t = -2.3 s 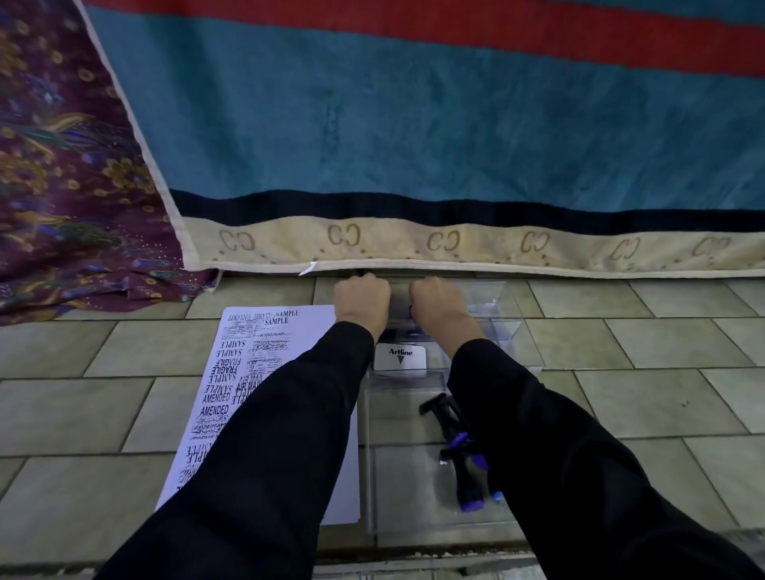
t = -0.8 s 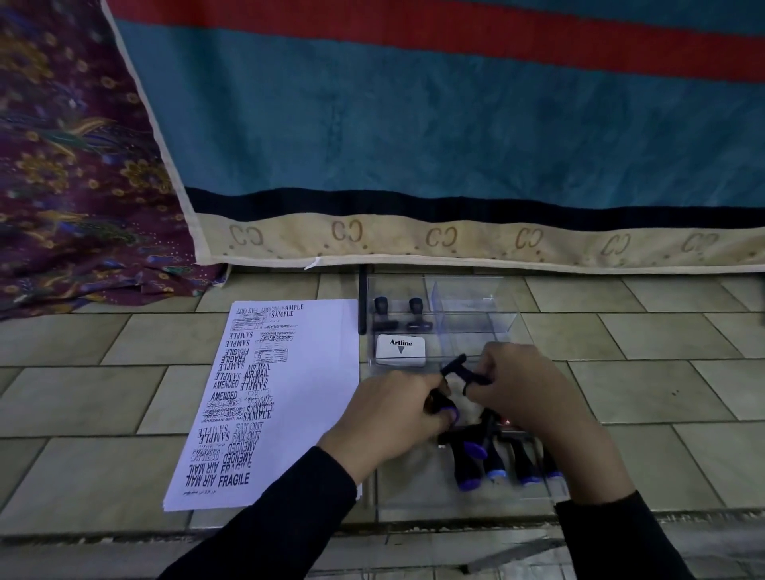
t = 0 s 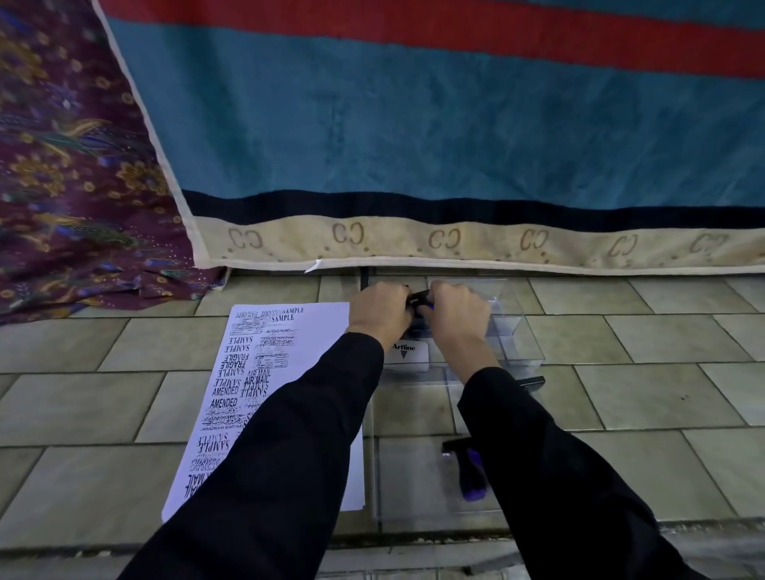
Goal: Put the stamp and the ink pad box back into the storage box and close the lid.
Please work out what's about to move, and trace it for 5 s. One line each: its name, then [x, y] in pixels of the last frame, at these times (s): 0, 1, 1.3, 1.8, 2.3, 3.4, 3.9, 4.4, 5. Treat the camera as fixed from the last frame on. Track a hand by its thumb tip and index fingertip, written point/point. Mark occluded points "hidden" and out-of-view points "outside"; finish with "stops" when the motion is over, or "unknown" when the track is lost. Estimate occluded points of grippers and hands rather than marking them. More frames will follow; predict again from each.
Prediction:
black stamp with purple cap: [467, 471] [467, 471] [467, 471] [468, 480] [466, 474] [468, 300] hidden hidden [459, 310]
black stamp with purple cap: [475, 456] [475, 456] [475, 456] [488, 452] [489, 456] [486, 296] [479, 302] stops
left hand: [403, 304]/[401, 304] [408, 320]/[408, 305] [478, 432]/[466, 399] [484, 491]/[468, 448] [479, 488]/[472, 452] [466, 300]/[457, 287] [469, 302]/[456, 306] [468, 303]/[460, 297] [503, 390]/[492, 370]
right hand: [424, 306]/[437, 301] [464, 321]/[454, 319] [491, 402]/[487, 393] [488, 462]/[484, 439] [481, 468]/[473, 443] [487, 304]/[486, 299] [480, 308]/[489, 306] [482, 306]/[483, 298] [493, 303]/[485, 304]

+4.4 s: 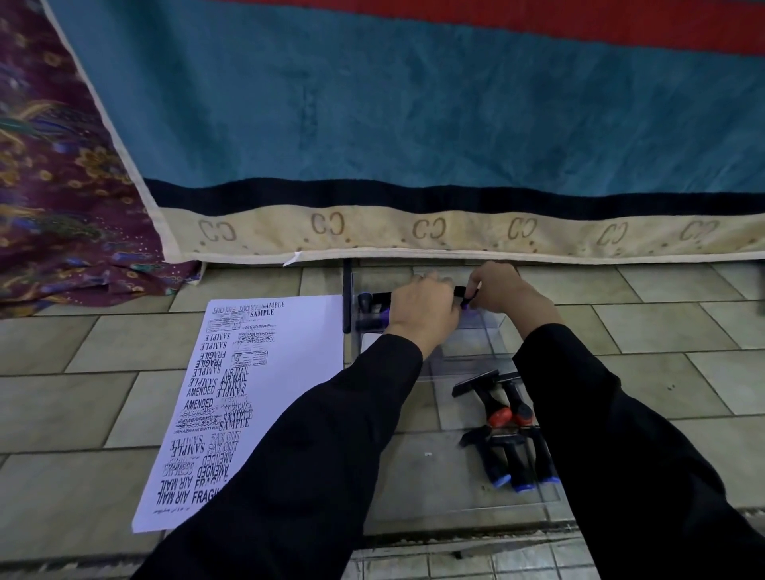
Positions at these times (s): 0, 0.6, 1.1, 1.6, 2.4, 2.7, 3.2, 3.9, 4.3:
black stamp with light blue cap: [488, 457] [488, 457] [496, 465] [495, 469] [465, 325] [471, 329] hidden hidden [459, 350]
black stamp with red cap: [515, 398] [515, 398] [510, 400] [506, 402] [479, 284] [471, 289] [457, 294] [456, 297] [456, 301]
black stamp with red cap: [486, 398] [486, 398] [486, 398] [486, 398] [486, 398] [486, 398] [486, 398] [486, 398] [514, 403]
left hand: [453, 296]/[445, 289] [487, 387]/[476, 366] [496, 477]/[490, 436] [499, 476]/[491, 446] [470, 333]/[464, 316] [475, 332]/[468, 316] [490, 332]/[460, 336] [484, 353]/[478, 326] [513, 493]/[506, 440]
right hand: [469, 298]/[469, 289] [479, 295]/[472, 296] [494, 402]/[491, 395] [498, 423]/[492, 406] [482, 296]/[486, 286] [475, 299]/[478, 291] [464, 302]/[464, 292] [486, 301]/[479, 296] [517, 391]/[518, 382]

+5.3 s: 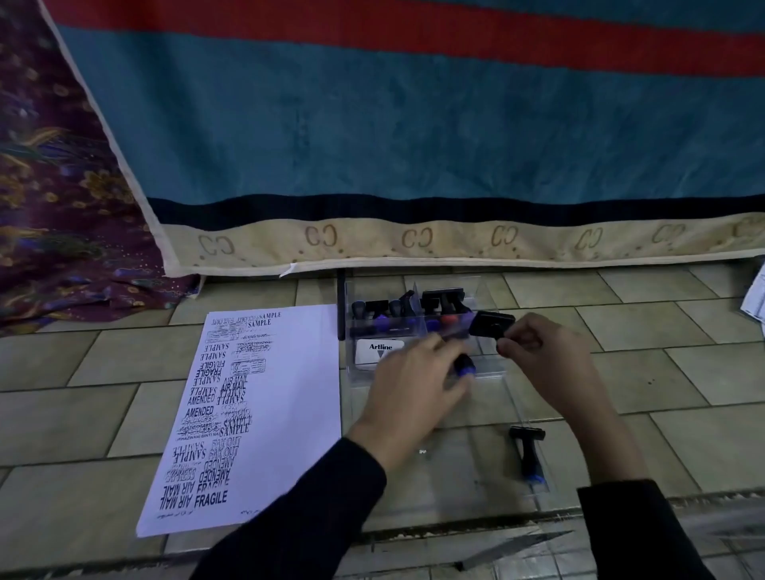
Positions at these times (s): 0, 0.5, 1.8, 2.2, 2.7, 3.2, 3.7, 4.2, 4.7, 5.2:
clear plastic lid: [447, 457] [447, 457] [447, 457] [447, 457] [447, 457] [447, 457] [447, 457] [447, 457] [443, 449] [442, 442]
black stamp with red cap: [491, 326] [470, 325] [474, 338] stops
black stamp with blue cap: [461, 366] [452, 344] [441, 342] stops
black stamp with blue cap: [530, 453] [530, 453] [530, 453] [519, 443] [487, 285] [467, 295] [466, 298] [473, 303] stops
left hand: [477, 375]/[472, 347] [460, 340]/[452, 322] [375, 321]/[376, 306] [294, 377]/[292, 363] [297, 379]/[294, 367] [296, 380]/[293, 368] [295, 379]/[293, 368] [284, 355]/[290, 344] [358, 416]/[344, 414] [351, 437]/[347, 428]
right hand: [499, 345]/[507, 343] [475, 338]/[486, 342] [512, 396]/[525, 382] [513, 458]/[530, 446] [485, 299]/[490, 291] [473, 305]/[482, 302] [486, 301]/[485, 311] [506, 372]/[510, 361] [514, 412]/[516, 390] [529, 411]/[527, 400]

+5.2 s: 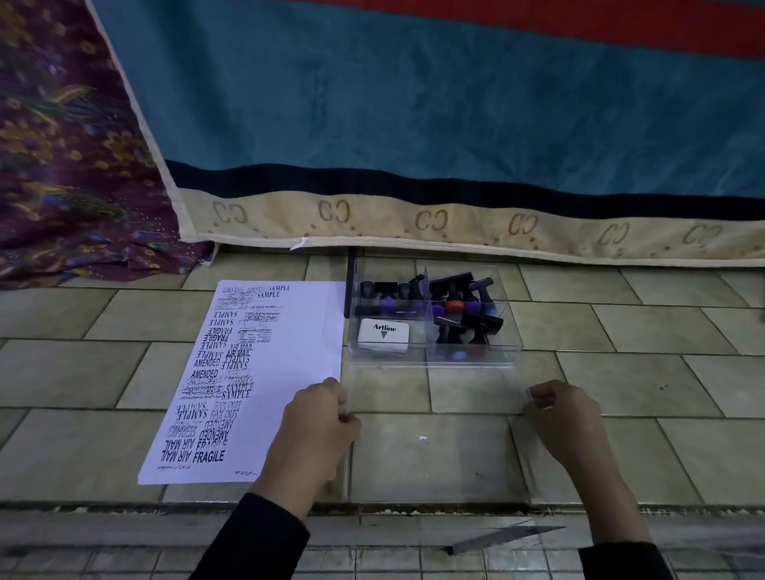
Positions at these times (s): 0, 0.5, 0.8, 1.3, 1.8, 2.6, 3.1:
clear plastic lid: [438, 426] [437, 300] [434, 299] [432, 300] [432, 300] [435, 305] [436, 340]
clear compartment storage box: [432, 312] [432, 312] [432, 312] [432, 312] [432, 312] [434, 320] [436, 356]
left hand: [347, 412]/[345, 403] [347, 291]/[352, 276] [349, 290]/[357, 282] [348, 296]/[353, 285] [356, 295]/[351, 288] [355, 302]/[352, 297] [351, 333]/[350, 326]
right hand: [530, 404]/[529, 393] [526, 289]/[519, 277] [519, 279]/[507, 272] [510, 286]/[506, 281] [512, 292]/[507, 282] [506, 298]/[501, 300] [516, 329]/[509, 329]

